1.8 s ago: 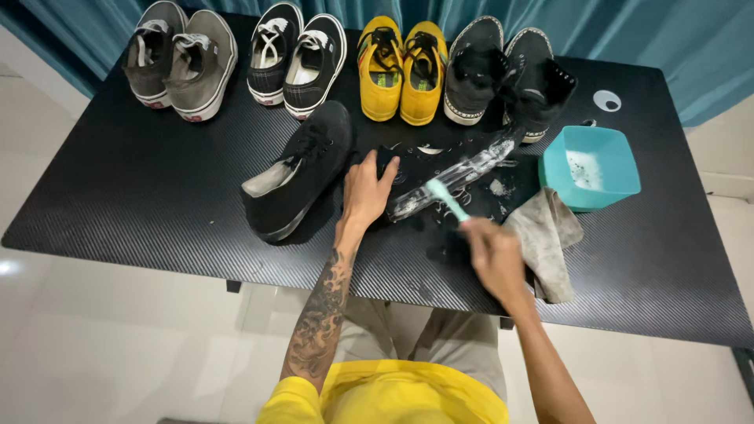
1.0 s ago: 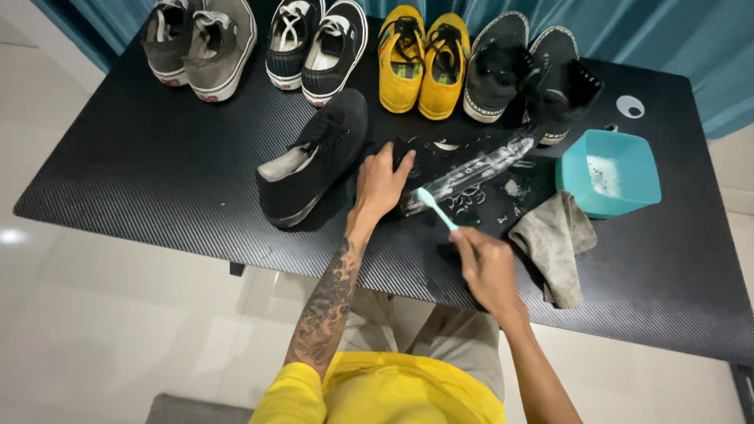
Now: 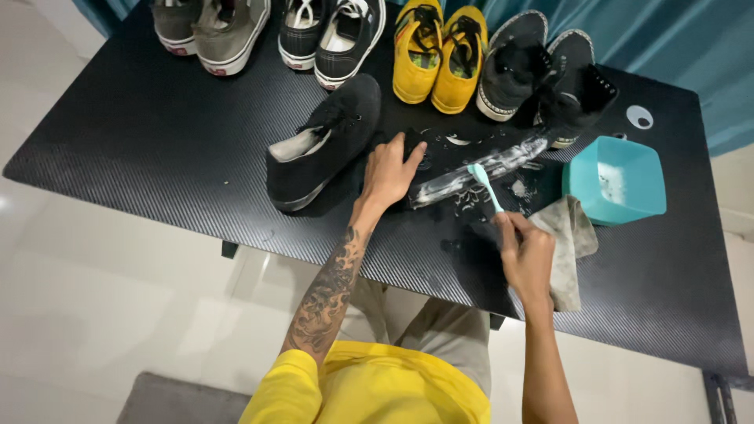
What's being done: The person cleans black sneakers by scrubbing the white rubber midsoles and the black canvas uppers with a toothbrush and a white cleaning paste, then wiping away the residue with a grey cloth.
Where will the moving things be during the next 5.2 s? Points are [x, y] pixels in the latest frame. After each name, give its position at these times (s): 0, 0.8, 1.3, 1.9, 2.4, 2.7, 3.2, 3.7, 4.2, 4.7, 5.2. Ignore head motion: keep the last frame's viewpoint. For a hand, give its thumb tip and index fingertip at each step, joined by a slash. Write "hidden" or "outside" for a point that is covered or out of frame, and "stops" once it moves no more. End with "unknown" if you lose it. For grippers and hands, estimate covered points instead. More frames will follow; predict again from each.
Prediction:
mint green toothbrush: [494, 199] [527, 193] [537, 182] [567, 163] [560, 167] [562, 165] [523, 185] [514, 195] [505, 193] [456, 216] [522, 188]
right hand: [505, 219]/[492, 224] [533, 213]/[523, 220] [547, 197]/[536, 202] [579, 182]/[565, 190] [572, 187]/[558, 197] [570, 184]/[558, 191] [530, 198]/[528, 216] [519, 211]/[510, 212] [513, 211]/[501, 216] [467, 231]/[456, 235] [530, 207]/[516, 206]

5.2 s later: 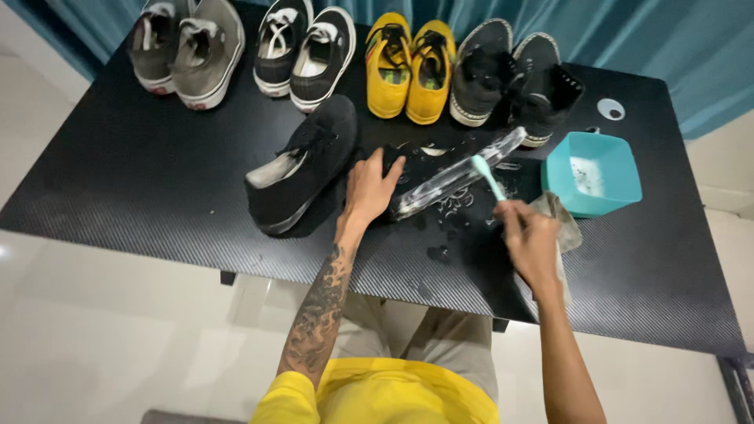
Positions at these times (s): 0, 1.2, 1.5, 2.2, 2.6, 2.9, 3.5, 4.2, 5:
mint green toothbrush: [497, 191] [485, 208] [497, 197] [526, 179] [511, 182] [502, 180] [521, 173] [533, 167] [530, 179]
right hand: [506, 209]/[493, 209] [495, 224]/[489, 230] [507, 211]/[499, 219] [537, 198]/[531, 205] [518, 200]/[514, 209] [514, 199]/[510, 204] [529, 189]/[529, 198] [546, 190]/[546, 197] [539, 195]/[533, 201]

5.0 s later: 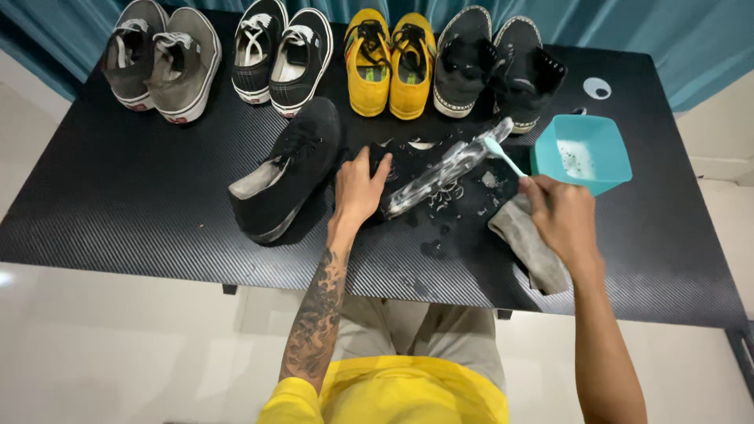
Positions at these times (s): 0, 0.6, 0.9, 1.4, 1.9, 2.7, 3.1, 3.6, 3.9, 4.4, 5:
mint green toothbrush: [515, 168] [489, 179] [479, 184] [484, 186] [604, 160] [608, 172] stops
grey cloth: [523, 239] [523, 239] [523, 239] [523, 239] [523, 239] [538, 229] [534, 230] [525, 208] [438, 211] [409, 197] [457, 164]
left hand: [391, 156]/[370, 149] [389, 156]/[370, 149] [389, 156]/[369, 149] [389, 157]/[370, 151] [389, 156]/[374, 164] [392, 155]/[373, 151] [390, 156]/[374, 150] [388, 158]/[371, 151] [388, 157]/[371, 150] [392, 161]/[374, 149] [403, 165]/[385, 149]
right hand: [525, 184]/[520, 190] [495, 201]/[493, 207] [487, 201]/[481, 209] [491, 206]/[487, 215] [617, 181]/[617, 170] [546, 222]/[573, 209] [545, 226]/[552, 211] [524, 232]/[532, 194] [441, 237]/[432, 199] [420, 217]/[399, 188] [467, 181]/[452, 151]

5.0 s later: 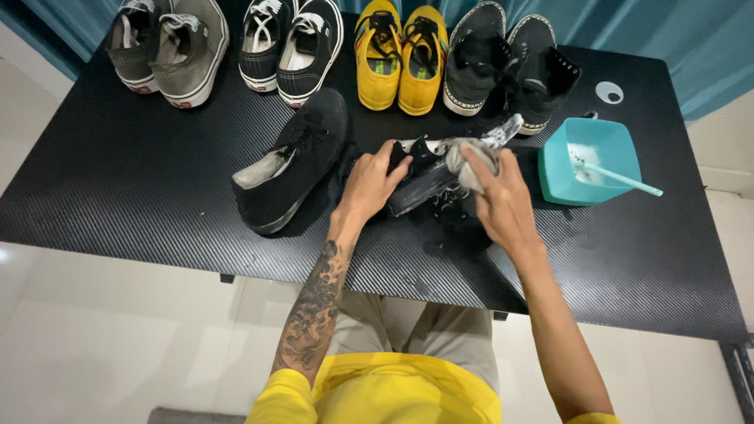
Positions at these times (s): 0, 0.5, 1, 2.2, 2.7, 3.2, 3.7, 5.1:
grey cloth: [469, 163] [493, 142] [512, 122] [560, 159] [526, 185] [522, 167] [544, 153] [493, 173]
right hand: [477, 181]/[463, 149] [506, 168]/[494, 127] [519, 143]/[524, 105] [554, 138]/[547, 134] [523, 180]/[520, 183] [520, 172]/[513, 173] [540, 157]/[533, 151] [499, 192]/[489, 180]

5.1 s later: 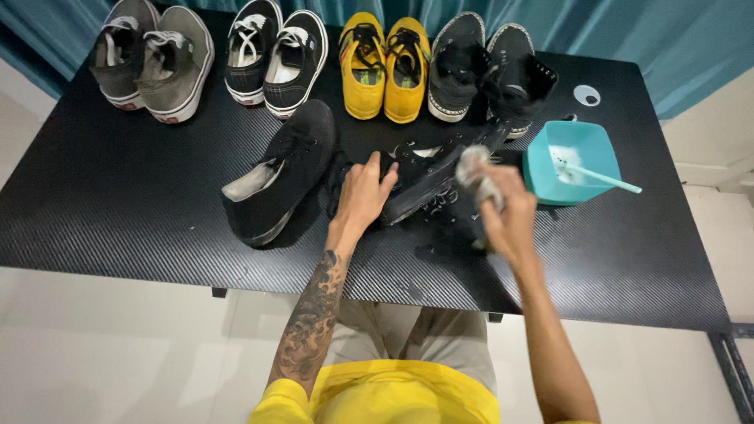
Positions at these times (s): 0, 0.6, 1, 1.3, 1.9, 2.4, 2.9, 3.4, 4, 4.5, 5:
black high-top sneaker without laces: [435, 172] [438, 170] [439, 169] [437, 170] [440, 170] [447, 175] [455, 183] [455, 183] [450, 203] [459, 197] [465, 173]
mint green toothbrush: [600, 177] [600, 177] [600, 177] [600, 177] [600, 177] [600, 177] [583, 167] [598, 167] [598, 164] [595, 165] [596, 178]
grey cloth: [478, 177] [448, 223] [445, 222] [466, 198] [445, 228] [517, 223] [511, 243] stops
left hand: [399, 167]/[380, 155] [400, 170]/[383, 158] [400, 168]/[383, 156] [402, 169]/[386, 157] [400, 167]/[388, 155] [403, 158]/[387, 166] [411, 162]/[390, 176] [413, 162]/[390, 177] [426, 201]/[392, 183] [430, 199]/[417, 188] [515, 135]/[498, 125]
right hand: [485, 194]/[475, 183] [450, 227]/[444, 225] [446, 219]/[447, 226] [466, 195]/[458, 197] [439, 226]/[434, 231] [493, 226]/[516, 196] [586, 167]/[585, 166] [589, 173]/[605, 166] [614, 177]/[619, 174] [607, 177]/[617, 176] [600, 188]/[607, 184]

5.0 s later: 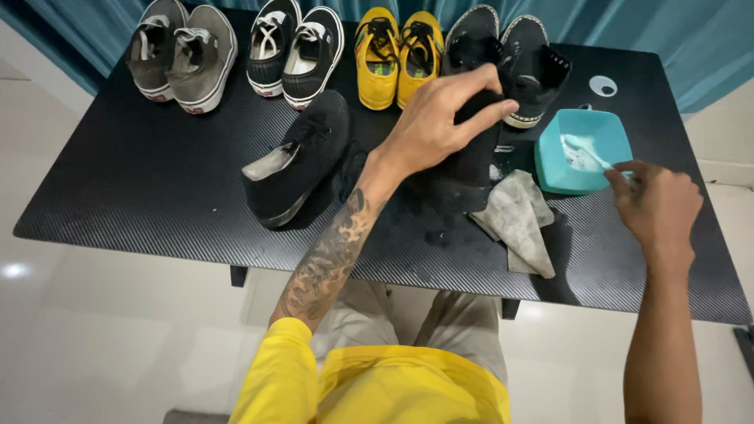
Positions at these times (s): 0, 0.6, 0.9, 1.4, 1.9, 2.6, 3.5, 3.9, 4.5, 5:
black high-top sneaker without laces: [465, 147] [443, 168] [440, 165] [442, 167] [435, 154] [434, 150] [439, 149] stops
mint green toothbrush: [602, 161] [606, 160] [614, 157] [607, 166] [582, 163] [481, 185] [468, 192] [489, 192] [487, 190] [476, 196]
left hand: [512, 108]/[497, 100] [502, 207]/[482, 188] [471, 224]/[456, 206] [461, 158]/[460, 128] [448, 126]/[458, 108] [447, 124]/[442, 123] [452, 125]/[446, 121] [459, 123]/[467, 91] [462, 124]/[465, 106] [454, 122]/[455, 117]
right hand: [609, 174]/[617, 170] [620, 175]/[624, 170] [633, 175]/[635, 166] [617, 180]/[620, 179] [596, 172]/[575, 190] [493, 179]/[489, 187] [482, 189]/[478, 196] [511, 193]/[514, 200] [504, 187]/[499, 194] [489, 190]/[486, 201]

